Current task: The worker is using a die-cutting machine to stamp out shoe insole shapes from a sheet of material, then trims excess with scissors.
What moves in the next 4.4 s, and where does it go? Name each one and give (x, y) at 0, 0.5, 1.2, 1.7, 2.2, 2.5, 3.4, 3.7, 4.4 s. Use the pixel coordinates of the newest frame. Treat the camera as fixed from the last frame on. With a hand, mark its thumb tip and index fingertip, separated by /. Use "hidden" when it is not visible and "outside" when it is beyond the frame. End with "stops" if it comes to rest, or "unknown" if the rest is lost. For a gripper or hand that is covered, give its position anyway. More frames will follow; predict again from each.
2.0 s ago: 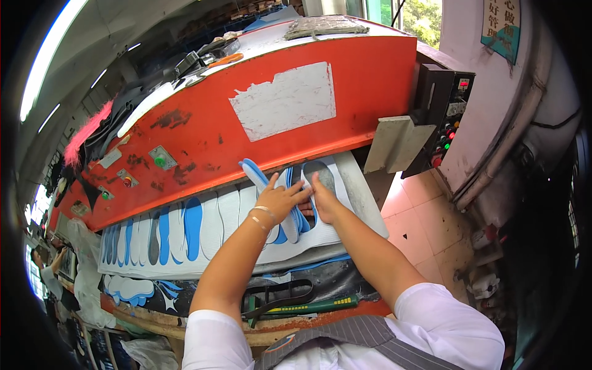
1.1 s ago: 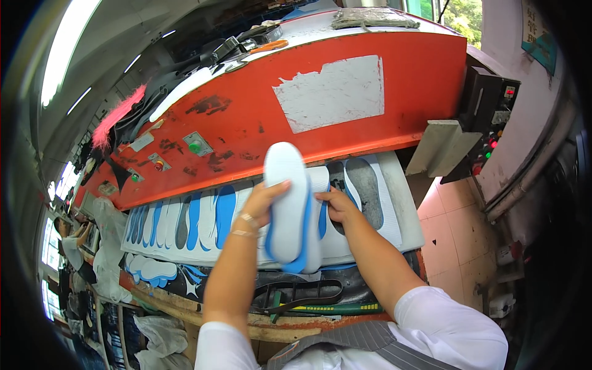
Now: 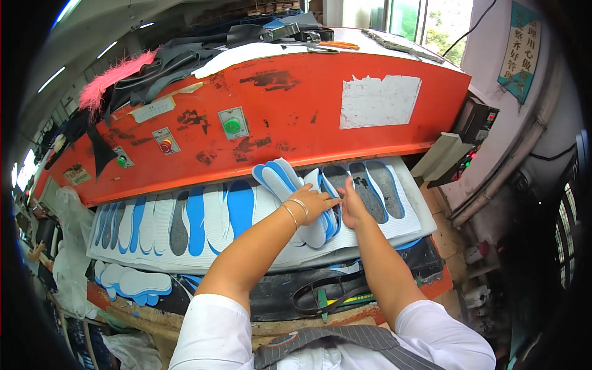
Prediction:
stack of white and blue insoles: (296, 201) (258, 201) (306, 196) (212, 238) (227, 217) (173, 253) (113, 218) (164, 254) (148, 250)
left hand: (311, 211)/(335, 203) (253, 219)/(247, 194) (306, 177)/(296, 167) (218, 255)/(218, 229) (226, 240)/(244, 236) (173, 269)/(177, 240) (121, 242)/(118, 198) (168, 265)/(172, 237) (155, 265)/(161, 261)
right hand: (349, 177)/(335, 188) (289, 192)/(309, 182) (322, 177)/(302, 182) (276, 198)/(291, 198) (272, 189)/(277, 193) (230, 196)/(242, 200) (236, 201)/(250, 193) (211, 204)/(225, 210) (182, 209)/(200, 196)

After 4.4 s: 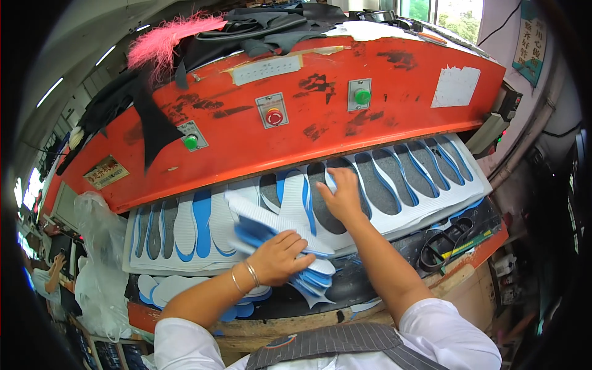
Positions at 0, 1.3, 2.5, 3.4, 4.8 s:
stack of white and blue insoles: (282, 248) (281, 242) outside hidden hidden
left hand: (295, 264)/(313, 255) (282, 254)/(278, 207) outside unknown
right hand: (317, 187)/(333, 170) (309, 191)/(315, 181) (355, 171)/(341, 169) unknown

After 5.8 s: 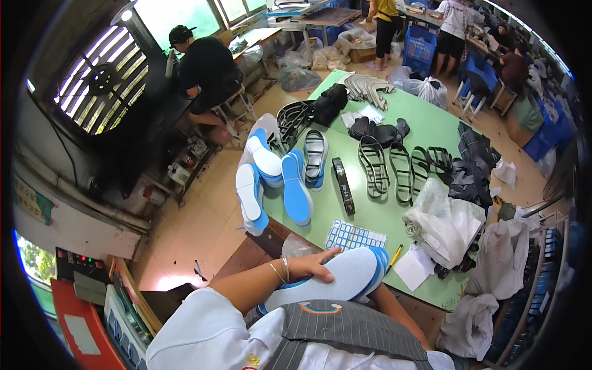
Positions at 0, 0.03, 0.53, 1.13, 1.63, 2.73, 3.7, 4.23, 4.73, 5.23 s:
stack of white and blue insoles: (328, 279) (325, 277) (257, 224) (250, 166) hidden hidden (260, 167) stops
white and blue die-cut sheet: (120, 333) (120, 333) (120, 333) (120, 333) (120, 333) (120, 333) (120, 333) outside outside outside
left hand: (333, 279)/(340, 250) (328, 275)/(338, 250) (245, 215)/(252, 196) (249, 152)/(245, 143) (317, 151)/(321, 148) outside outside outside unknown
right hand: (351, 263)/(343, 255) (349, 262)/(341, 253) (314, 192)/(300, 189) (263, 229)/(270, 221) (356, 358)/(358, 359) outside outside outside outside unknown

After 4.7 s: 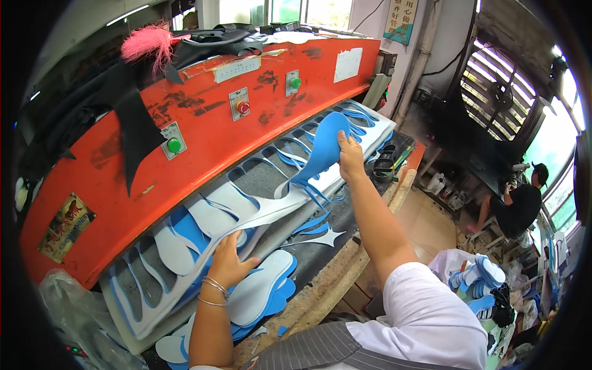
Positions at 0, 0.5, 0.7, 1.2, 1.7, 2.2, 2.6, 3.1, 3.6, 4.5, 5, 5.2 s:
single blue insole with white back: (324, 148) (259, 174) (249, 193) (310, 234) (303, 229) (287, 190) (276, 169) (301, 187) (295, 180) (256, 205) (273, 199) (265, 207)
metal scissors: hidden hidden hidden hidden hidden hidden hidden (335, 26) (374, 44) (324, 211) (327, 216) (329, 228)
white and blue die-cut sheet: (259, 199) (277, 192) (272, 186) (269, 188) (280, 185) stops
left hand: (249, 245)/(239, 237) (270, 179)/(271, 178) (254, 192)/(258, 195) (312, 250)/(312, 239) (303, 228)/(300, 215) (299, 196)/(297, 198) (295, 179)/(293, 181) (308, 191)/(298, 191) (310, 182)/(305, 185) (285, 208)/(280, 204) (259, 208)/(237, 196) (269, 192)/(247, 180)
right hand: (340, 132)/(332, 136) (282, 153)/(273, 150) (300, 195)/(300, 191) (311, 191)/(299, 182) (318, 218)/(314, 212) (344, 138)/(345, 147) (355, 23)/(354, 24) (336, 25)/(340, 24) (380, 51)/(376, 48) (322, 212)/(324, 231) (324, 214)/(331, 231) (331, 230)/(336, 245)

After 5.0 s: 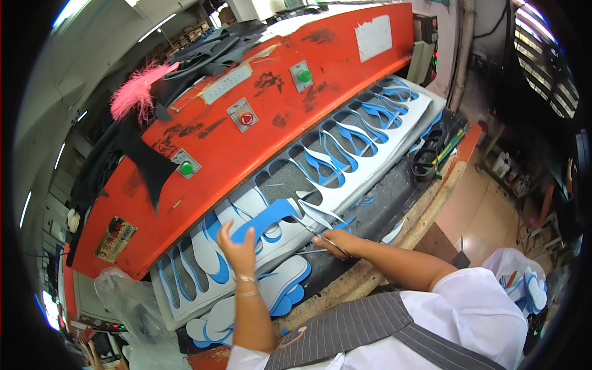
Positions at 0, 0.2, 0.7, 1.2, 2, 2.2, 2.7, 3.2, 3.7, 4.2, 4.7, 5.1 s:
single blue insole with white back: (264, 221) (266, 223) (291, 248) (302, 262) (298, 260) (299, 262) (298, 261) (298, 259) (299, 256) (298, 256) (300, 259) (300, 264)
metal scissors: (319, 237) (319, 249) (327, 251) (333, 265) (328, 264) (327, 262) (327, 261) (327, 264) (325, 266) (322, 261) (318, 252) (316, 248)
left hand: (250, 230)/(229, 221) (268, 209)/(252, 197) (282, 216)/(283, 214) (294, 247)/(287, 238) (295, 248)/(285, 242) (296, 249)/(286, 243) (292, 247)/(286, 240) (298, 248)/(288, 240) (304, 249)/(295, 241) (305, 250)/(296, 244) (304, 252)/(297, 245) (301, 256)/(295, 248)
right hand: (312, 237)/(327, 250) (315, 255)/(329, 265) (330, 253)/(328, 271) (325, 259)/(324, 281) (323, 257)/(322, 276) (320, 257)/(324, 276) (320, 256)/(328, 275) (324, 265)/(329, 277) (319, 270)/(326, 273) (318, 265)/(327, 274) (315, 256)/(326, 264) (316, 254)/(325, 260)

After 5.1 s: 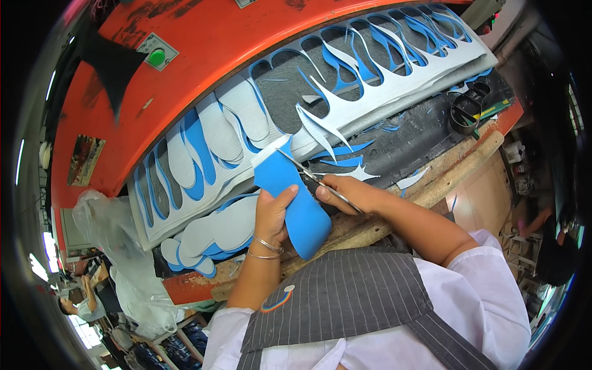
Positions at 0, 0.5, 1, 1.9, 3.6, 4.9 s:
single blue insole with white back: (290, 197) (285, 207) (277, 226) (279, 227) (266, 252) (247, 229)
metal scissors: (317, 179) (308, 181) (304, 181) (303, 180) (302, 197) (299, 199)
left hand: (294, 187)/(287, 172) (287, 198)/(282, 183) (277, 215)/(266, 192) (281, 217)/(264, 191) (272, 237)/(264, 198) (257, 207)/(264, 200)
right hand: (315, 191)/(324, 196) (309, 191)/(324, 198) (307, 190)/(324, 193) (305, 185)/(324, 191) (307, 204)/(325, 210) (300, 212)/(308, 209)

